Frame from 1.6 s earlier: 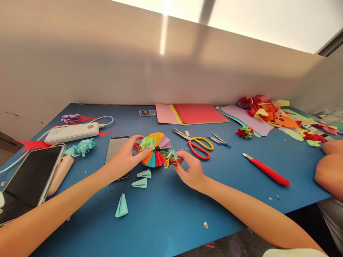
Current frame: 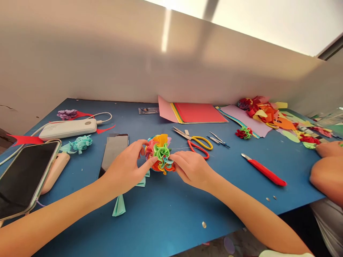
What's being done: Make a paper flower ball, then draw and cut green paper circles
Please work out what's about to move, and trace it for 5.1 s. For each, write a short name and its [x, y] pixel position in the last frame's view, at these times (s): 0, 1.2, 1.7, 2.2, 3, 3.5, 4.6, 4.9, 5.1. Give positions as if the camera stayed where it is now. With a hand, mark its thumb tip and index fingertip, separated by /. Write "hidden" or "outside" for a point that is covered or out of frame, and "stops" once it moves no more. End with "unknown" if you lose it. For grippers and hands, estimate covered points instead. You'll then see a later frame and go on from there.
multicolored paper flower ball: [159, 152] [156, 150] [155, 152] [155, 152] [155, 152] [155, 151] [145, 152] stops
small blue, orange and yellow paper petal cluster: [168, 165] [163, 187] [153, 203] [148, 202] [153, 213] [153, 200] [147, 181] [146, 182] [144, 178]
left hand: [156, 156]/[150, 148] [145, 155]/[145, 157] [152, 197]/[138, 209] [142, 194]/[135, 209] [143, 202]/[142, 216] [141, 189]/[144, 200] [137, 169]/[145, 171] [139, 169]/[146, 173] [138, 168]/[146, 169]
right hand: [175, 163]/[169, 161] [173, 184]/[167, 183] [163, 201]/[167, 204] [156, 212]/[159, 205] [160, 197]/[161, 204] [163, 158]/[165, 153] [147, 159]/[144, 157] [146, 161]/[147, 160] [146, 162]/[146, 160]

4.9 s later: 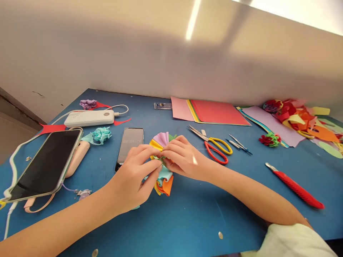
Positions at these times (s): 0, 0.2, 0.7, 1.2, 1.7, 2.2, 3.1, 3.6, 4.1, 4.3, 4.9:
multicolored paper flower ball: [163, 150] [162, 148] [161, 149] [160, 149] [160, 148] [159, 149] [160, 151] [163, 161] [165, 165] [164, 164] [161, 162]
small blue, orange and yellow paper petal cluster: [164, 181] [162, 177] [162, 179] [162, 176] [162, 175] [159, 178] [158, 175] [152, 170] [156, 169] [157, 171] [161, 184]
left hand: [157, 167]/[164, 171] [156, 165]/[165, 168] [155, 167]/[163, 167] [156, 166]/[159, 168] [153, 167]/[157, 167] [151, 168]/[146, 179] [148, 163]/[157, 163] [147, 152]/[151, 154] [151, 157]/[155, 156] [149, 157]/[153, 159] [150, 169]/[157, 170]
right hand: [163, 159]/[164, 158] [164, 159]/[163, 158] [163, 159]/[160, 157] [165, 159]/[161, 160] [168, 158]/[158, 157] [162, 166]/[159, 165] [166, 162]/[160, 157] [165, 172]/[165, 169] [163, 169]/[166, 170] [170, 169]/[166, 172] [162, 169]/[160, 168]

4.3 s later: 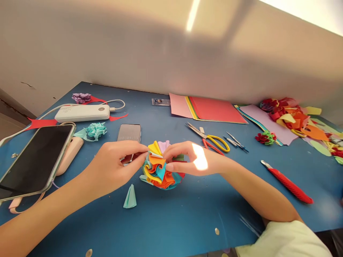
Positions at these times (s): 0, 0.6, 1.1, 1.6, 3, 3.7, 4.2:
small blue, orange and yellow paper petal cluster: [154, 169] [159, 182] [160, 192] [161, 190] [160, 185] [160, 189] [160, 186]
left hand: [146, 155]/[151, 157] [148, 167]/[155, 168] [146, 176]/[149, 185] unknown
right hand: [169, 167]/[164, 169] [160, 167]/[158, 166] [162, 174]/[161, 179] [159, 173]/[160, 178] [161, 168]/[158, 169] [157, 175]/[157, 178] [164, 169]/[154, 170]

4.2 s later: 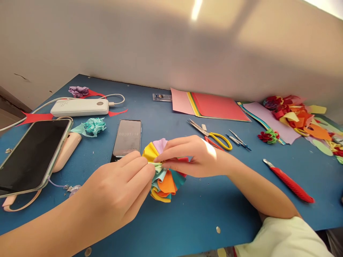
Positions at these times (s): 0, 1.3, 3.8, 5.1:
multicolored paper flower ball: [163, 163] [163, 160] [158, 158] [164, 155]
small blue, orange and yellow paper petal cluster: [162, 186] [163, 193] [157, 168] [173, 166]
left hand: [149, 174]/[156, 178] [151, 180]/[146, 189] [140, 151]/[131, 165] [135, 165]/[143, 151]
right hand: [167, 169]/[156, 169] [164, 175]/[166, 179] outside [180, 172]/[169, 147]

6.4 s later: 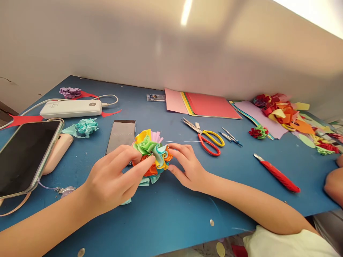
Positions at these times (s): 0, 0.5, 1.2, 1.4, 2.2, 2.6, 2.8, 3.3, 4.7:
multicolored paper flower ball: [151, 152] [148, 149] [148, 155] [147, 153] [154, 162] [150, 158] stops
small blue, orange and yellow paper petal cluster: [162, 157] [150, 154] hidden hidden hidden hidden hidden hidden hidden
left hand: [139, 164]/[153, 161] [133, 155]/[145, 147] [135, 152]/[137, 158] [138, 155]/[137, 159] [143, 167]/[150, 168] [145, 167]/[148, 167] [145, 166]/[147, 167] [141, 167]/[144, 168] [142, 171]/[140, 179]
right hand: [170, 166]/[165, 153] [171, 165]/[164, 153] [159, 162]/[150, 162] [150, 159]/[156, 162] [162, 164]/[164, 171] [154, 163]/[159, 166] [155, 162]/[159, 167] [155, 164]/[158, 169] [154, 166]/[161, 170]

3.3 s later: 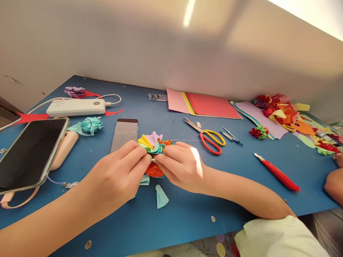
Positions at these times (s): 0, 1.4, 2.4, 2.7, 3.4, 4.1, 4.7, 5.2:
left hand: [146, 162]/[149, 164] [147, 166]/[145, 174] [146, 164]/[145, 173] [150, 163]/[150, 166] [147, 157]/[152, 162] [147, 158]/[151, 164] [146, 159]/[150, 166] [145, 156]/[151, 162]
right hand: [159, 160]/[162, 165] [158, 162]/[165, 166] [158, 158]/[167, 152] [161, 153]/[161, 151] [163, 157]/[164, 161] [161, 162]/[161, 159] [163, 164]/[160, 162] [167, 158]/[160, 155]

